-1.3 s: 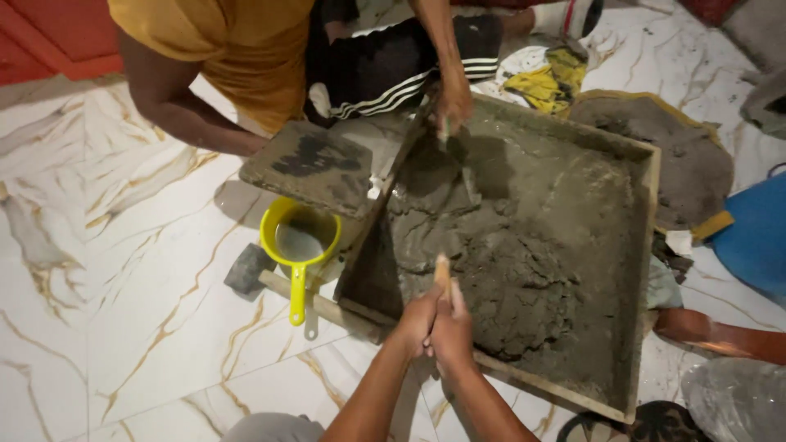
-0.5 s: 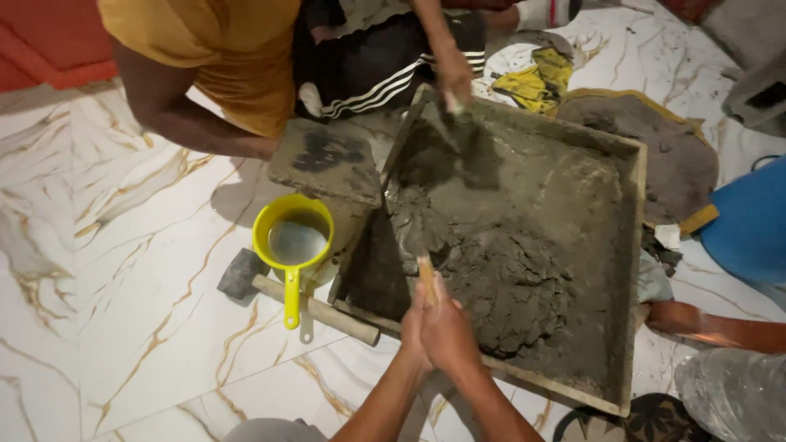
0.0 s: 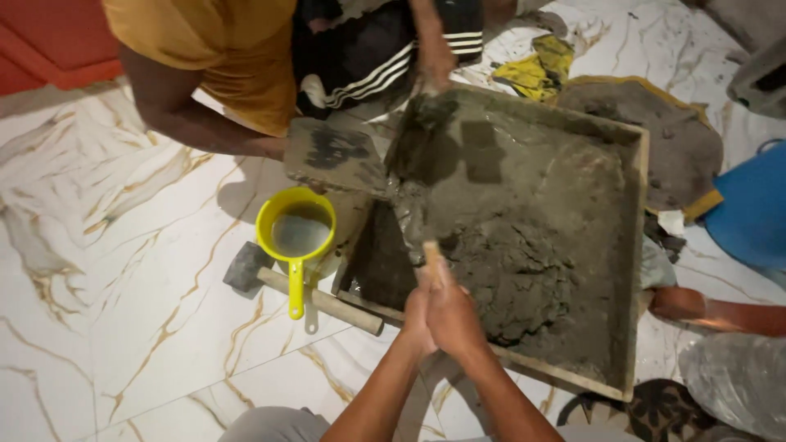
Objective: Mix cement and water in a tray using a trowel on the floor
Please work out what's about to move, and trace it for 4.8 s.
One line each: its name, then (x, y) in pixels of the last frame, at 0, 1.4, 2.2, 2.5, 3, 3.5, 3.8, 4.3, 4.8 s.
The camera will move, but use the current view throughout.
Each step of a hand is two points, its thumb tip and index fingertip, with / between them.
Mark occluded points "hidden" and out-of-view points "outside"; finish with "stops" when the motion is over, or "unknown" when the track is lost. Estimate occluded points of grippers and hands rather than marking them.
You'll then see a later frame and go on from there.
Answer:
wooden-handled trowel: (430, 246) (412, 284) (431, 243) (425, 251) (434, 278) (430, 211) (427, 240) (413, 222) (408, 239)
left hand: (432, 267)/(454, 279) (445, 287)/(454, 290) (434, 271)/(444, 283) (429, 267)/(437, 275) (416, 309)/(406, 293) (407, 226)/(401, 222) (406, 248)/(394, 252) (392, 242)/(397, 229) (384, 274)/(396, 249)
right hand: (427, 285)/(433, 258) (442, 316)/(442, 294) (437, 297)/(448, 259) (418, 305)/(439, 263) (546, 245)/(573, 214) (561, 244)/(583, 210) (574, 247)/(596, 210) (560, 254)/(585, 210) (554, 255)/(578, 208)

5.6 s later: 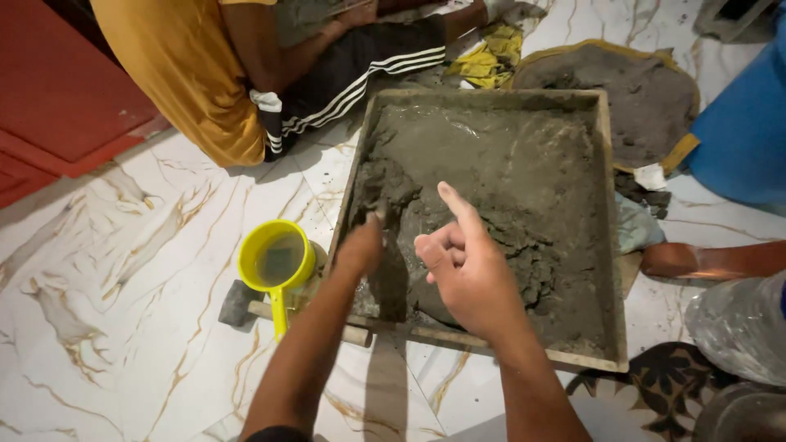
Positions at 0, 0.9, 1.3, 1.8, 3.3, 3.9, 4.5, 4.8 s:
wooden-handled trowel: (379, 212) (368, 211) (368, 207) (367, 196) (372, 216) (364, 231) (370, 230) (363, 205)
left hand: (371, 236)/(367, 221) (365, 239)/(358, 221) (369, 234)/(360, 215) (370, 221)/(366, 203) (383, 247)/(369, 231) (379, 269)/(358, 239) (384, 260)/(365, 236) (373, 233)/(366, 227)
right hand: (425, 244)/(447, 190) (438, 238)/(458, 185) (439, 228)/(462, 181) (430, 229)/(449, 190) (447, 228)/(461, 180) (445, 226)/(457, 181) (444, 231)/(458, 185) (442, 230)/(454, 187)

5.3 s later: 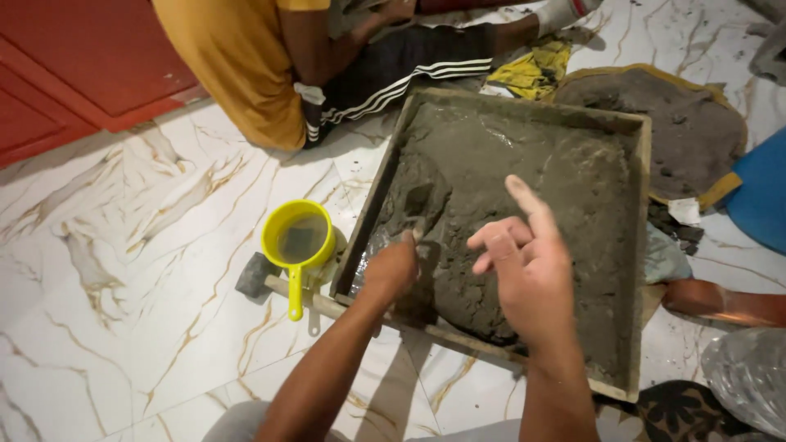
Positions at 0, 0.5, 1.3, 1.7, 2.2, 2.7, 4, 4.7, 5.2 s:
wooden-handled trowel: (414, 228) (408, 230) (433, 224) (423, 202) (409, 218) (392, 278) (419, 228) (444, 194) (405, 243)
left hand: (411, 256)/(404, 240) (393, 253)/(397, 233) (438, 239)/(432, 225) (427, 216)/(422, 209) (414, 235)/(405, 225) (397, 319)/(391, 290) (397, 370)/(380, 353) (408, 358)/(391, 341) (417, 354)/(402, 339)
right hand: (494, 229)/(513, 181) (497, 224)/(514, 179) (534, 217)/(556, 176) (536, 212)/(555, 174) (511, 218)/(528, 182) (397, 291)/(404, 292) (415, 232)/(429, 235) (438, 194)/(443, 205) (424, 262)/(418, 238)

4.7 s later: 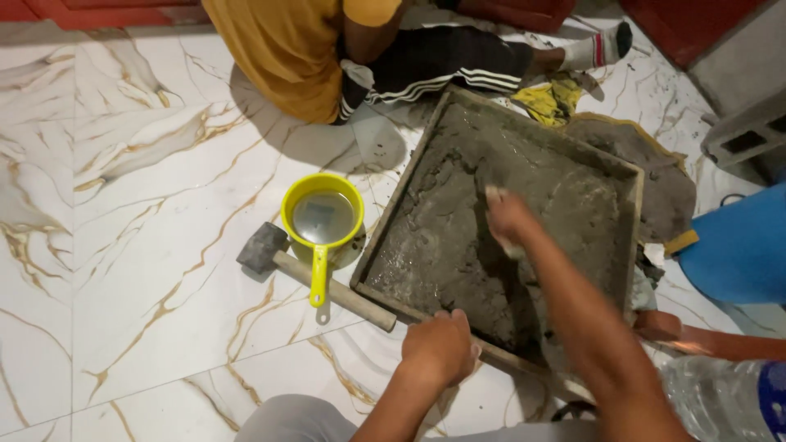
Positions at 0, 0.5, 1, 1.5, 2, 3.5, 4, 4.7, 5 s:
wooden-handled trowel: (494, 196) (444, 235) (464, 245) (471, 218) (458, 195) (491, 167) (475, 194) (510, 269) (501, 328)
left hand: (474, 348)/(451, 329) (472, 344)/(451, 328) (471, 344)/(452, 334) (470, 333)/(454, 321) (473, 322)/(461, 309) (472, 324)/(464, 303) (473, 321)/(464, 300) (485, 298)/(479, 319) (519, 344)/(498, 356)
right hand: (491, 195)/(487, 206) (460, 257)/(458, 232) (472, 268)/(475, 249) (477, 227)/(481, 237) (459, 211)/(464, 209) (497, 168)/(495, 162) (477, 194)/(477, 185) (515, 263)/(494, 276) (506, 331)/(486, 328)

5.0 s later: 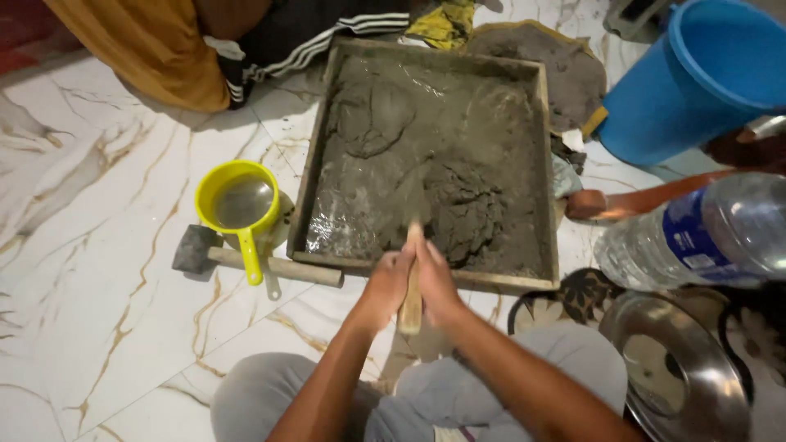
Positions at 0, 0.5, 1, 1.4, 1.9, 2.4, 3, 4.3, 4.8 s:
wooden-handled trowel: (415, 237) (407, 252) (394, 242) (392, 246) (405, 256) (426, 223) (372, 246) (361, 218) (367, 231)
left hand: (421, 242)/(420, 261) (400, 297)/(384, 279) (380, 260)/(372, 248) (385, 263)/(374, 257) (399, 290)/(387, 274) (421, 244)/(414, 243) (350, 260)/(343, 252) (355, 235)/(339, 236) (359, 248)/(346, 243)
right hand: (421, 238)/(411, 244) (418, 278)/(395, 286) (411, 278)/(390, 286) (413, 269)/(394, 282) (406, 284)/(395, 297) (425, 251)/(421, 259) (405, 271)/(388, 284) (408, 263)/(378, 269) (406, 265)/(377, 272)

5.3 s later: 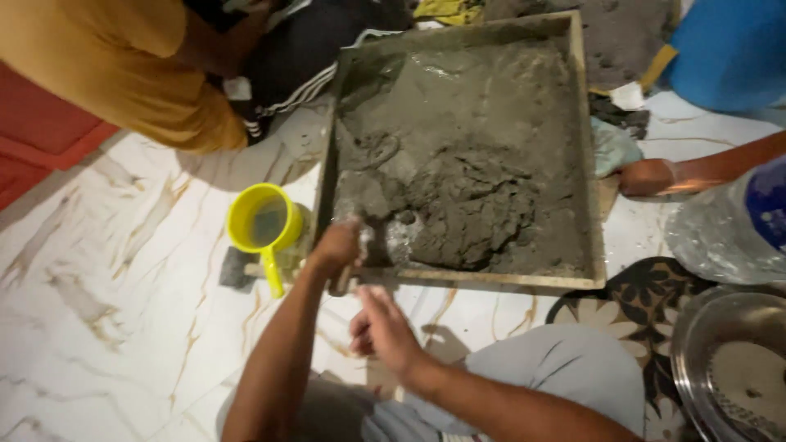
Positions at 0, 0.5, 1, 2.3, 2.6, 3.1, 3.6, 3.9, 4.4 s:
wooden-handled trowel: (356, 223) (360, 240) (343, 253) (382, 267) (365, 250) (375, 248) (356, 241) (372, 219) (353, 245)
left hand: (355, 227)/(355, 245) (367, 247)/(378, 253) (351, 255)/(374, 263) (382, 335)/(388, 329) (384, 381)/(390, 373) (377, 370)/(384, 358) (374, 375)/(380, 366) (372, 370)/(376, 370) (375, 341)/(379, 334)
right hand: (368, 292)/(353, 294) (350, 278)/(369, 263) (362, 267)/(373, 240) (403, 289)/(392, 263) (395, 279)/(374, 251) (387, 275)/(383, 247) (377, 276)/(363, 243) (382, 244)/(379, 218) (363, 273)/(365, 266)

